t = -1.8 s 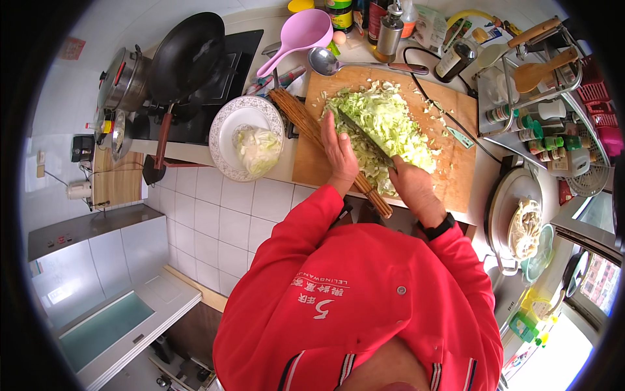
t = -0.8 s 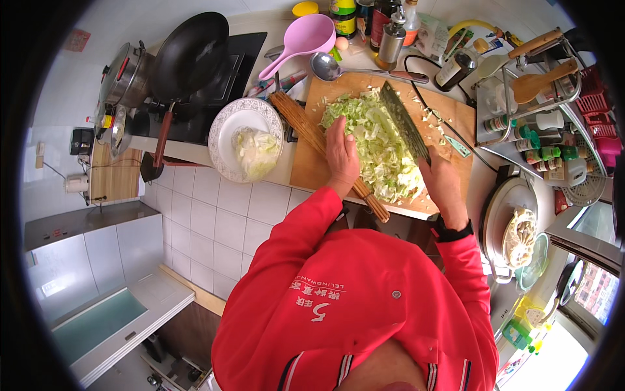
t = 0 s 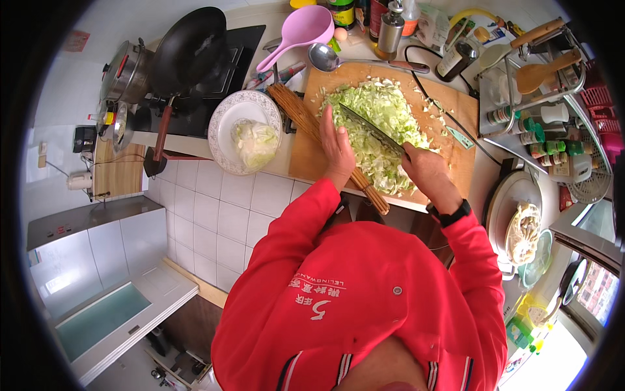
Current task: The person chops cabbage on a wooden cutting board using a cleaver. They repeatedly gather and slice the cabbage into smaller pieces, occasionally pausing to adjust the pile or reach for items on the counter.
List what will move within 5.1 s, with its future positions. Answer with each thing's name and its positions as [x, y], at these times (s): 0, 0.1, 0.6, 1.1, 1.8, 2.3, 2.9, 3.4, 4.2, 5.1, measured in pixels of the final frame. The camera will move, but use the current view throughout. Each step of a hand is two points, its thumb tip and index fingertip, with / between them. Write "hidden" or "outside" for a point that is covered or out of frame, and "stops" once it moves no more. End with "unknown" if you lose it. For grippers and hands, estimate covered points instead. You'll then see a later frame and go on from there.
cleaver with striped blade: [372, 129] [377, 125] [391, 116] [420, 118] [431, 132] [436, 160] [416, 132] [425, 133] [450, 171] [407, 119]
left hand: [342, 127]/[329, 106] [342, 127]/[329, 108] [343, 125]/[335, 106] [352, 122]/[343, 107] [387, 133]/[404, 116] [363, 122]/[382, 100] [353, 126]/[370, 100] [375, 107]/[367, 96] [378, 189]/[378, 176] [374, 132]/[368, 122]
right hand: [407, 157]/[410, 154] [410, 157]/[414, 155] [418, 149]/[423, 144] [448, 156]/[451, 148] [449, 169]/[454, 159] [440, 173]/[445, 164] [433, 178]/[440, 169] [441, 177]/[449, 167] [451, 206]/[449, 204] [402, 159]/[409, 152]

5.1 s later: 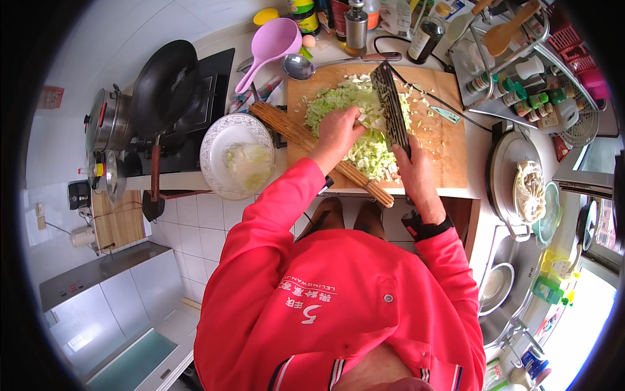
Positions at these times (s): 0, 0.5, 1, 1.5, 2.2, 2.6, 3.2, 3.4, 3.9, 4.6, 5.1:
cleaver with striped blade: [392, 108] [371, 109] [363, 119] [371, 113] [376, 111] [361, 129] [411, 120] [409, 124] [425, 129] stops
pile of chopped cabbage: [363, 122] [363, 124] [363, 124] [363, 124] [363, 124] [363, 124] [363, 124] [363, 124] [359, 128] [361, 131] [355, 133]
left hand: [363, 128]/[354, 120] [353, 117]/[345, 108] [331, 128]/[329, 117] [345, 123]/[330, 109] [307, 105]/[319, 94] [319, 127]/[319, 114] [337, 121]/[338, 109] [360, 121]/[363, 110] [366, 128]/[367, 110] [357, 102]/[357, 90] [349, 80]/[346, 75]
right hand: [395, 148]/[401, 140] [395, 146]/[401, 139] [392, 152]/[394, 142] [399, 147]/[400, 138] [404, 143]/[407, 134] [392, 158]/[392, 151] [437, 155]/[440, 140] [433, 159]/[436, 147] [398, 139]/[401, 131] [399, 128]/[398, 103] [387, 109]/[383, 92]

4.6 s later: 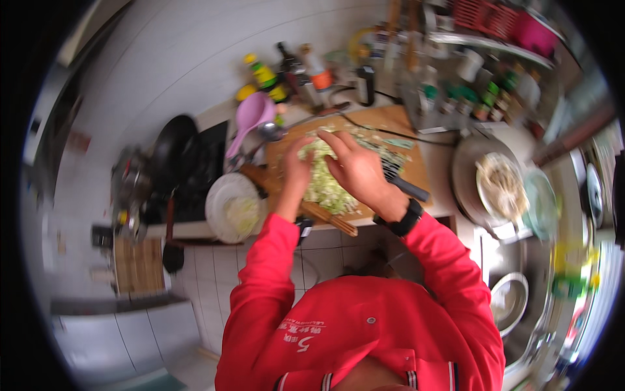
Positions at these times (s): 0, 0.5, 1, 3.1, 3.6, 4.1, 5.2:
left hand: [311, 151]/[308, 142] [296, 134]/[301, 131] [211, 191]/[224, 184] [224, 256]/[230, 258] stops
right hand: [333, 162]/[325, 142] [340, 152]/[335, 138] [288, 71]/[292, 59] [294, 74]/[297, 70] [295, 68]/[299, 68] stops

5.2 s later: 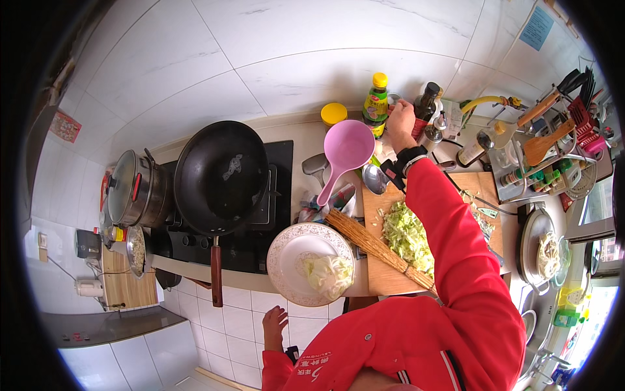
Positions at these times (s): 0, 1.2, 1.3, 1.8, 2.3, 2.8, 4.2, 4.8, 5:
small metal spoon: [394, 103] hidden hidden hidden hidden [456, 163] [487, 216] [471, 205] hidden
left hand: [276, 308]/[277, 307] [279, 309]/[282, 308] [280, 309]/[282, 308] [279, 308]/[281, 306] [280, 305]/[281, 303] [282, 313]/[285, 311] [337, 320]/[335, 316] [373, 294]/[370, 286] [377, 291]/[372, 282]
right hand: [397, 102]/[397, 101] [406, 116]/[406, 112] [407, 116]/[406, 112] [407, 115]/[407, 110] [412, 117]/[411, 111] [488, 181]/[479, 169] [508, 230]/[501, 220] [482, 227]/[480, 220] [457, 184]/[454, 174]

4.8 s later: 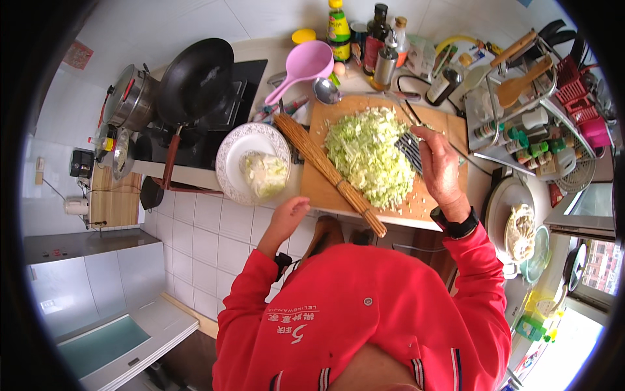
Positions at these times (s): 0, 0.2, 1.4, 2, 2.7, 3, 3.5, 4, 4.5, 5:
cleaver with striped blade: [410, 151] [410, 151] [425, 162] [392, 141] [375, 148] [364, 150] [360, 150] [377, 145] [390, 143] [403, 142]
left hand: [307, 207]/[307, 201] [311, 204]/[310, 196] [334, 178]/[316, 168] [335, 172]/[312, 156] [335, 171]/[313, 152] [333, 168]/[312, 149] [334, 166]/[313, 147] stops
right hand: [423, 142]/[418, 130] [393, 88]/[389, 77] [436, 198]/[446, 179] [415, 176]/[412, 168] [399, 186]/[395, 176] [384, 180]/[382, 170] [384, 180]/[381, 167] [395, 175]/[396, 165] [408, 175]/[408, 168] [416, 174]/[416, 167]

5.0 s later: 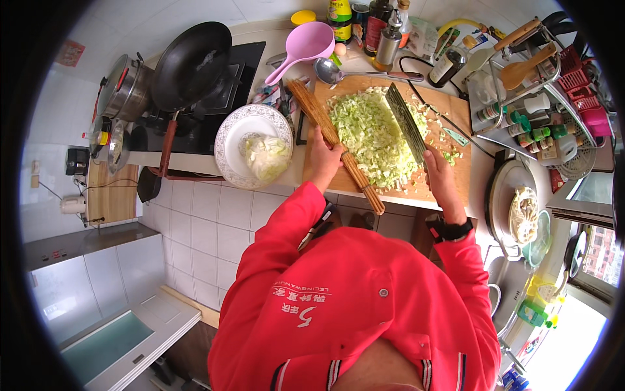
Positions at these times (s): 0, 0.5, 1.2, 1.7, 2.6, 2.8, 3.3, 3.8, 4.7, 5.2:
cleaver with striped blade: [406, 122] [376, 129] [364, 135] [380, 122] [388, 129] [381, 129] [363, 137] [361, 132] [376, 111] [374, 112]
left hand: [341, 145]/[318, 125] [341, 146]/[318, 127] [341, 146]/[318, 127] [339, 145]/[316, 127] [339, 146]/[317, 127] [339, 143]/[318, 124] [340, 144]/[319, 126] [339, 145]/[319, 126] [340, 152]/[319, 135] [343, 152]/[331, 133]
right hand: [421, 153]/[421, 147] [400, 158]/[399, 151] [391, 164]/[388, 155] [403, 155]/[401, 148] [415, 155]/[414, 150] [406, 155]/[403, 150] [388, 163]/[386, 159] [388, 160]/[386, 153] [373, 152]/[380, 136] [360, 142]/[374, 130]

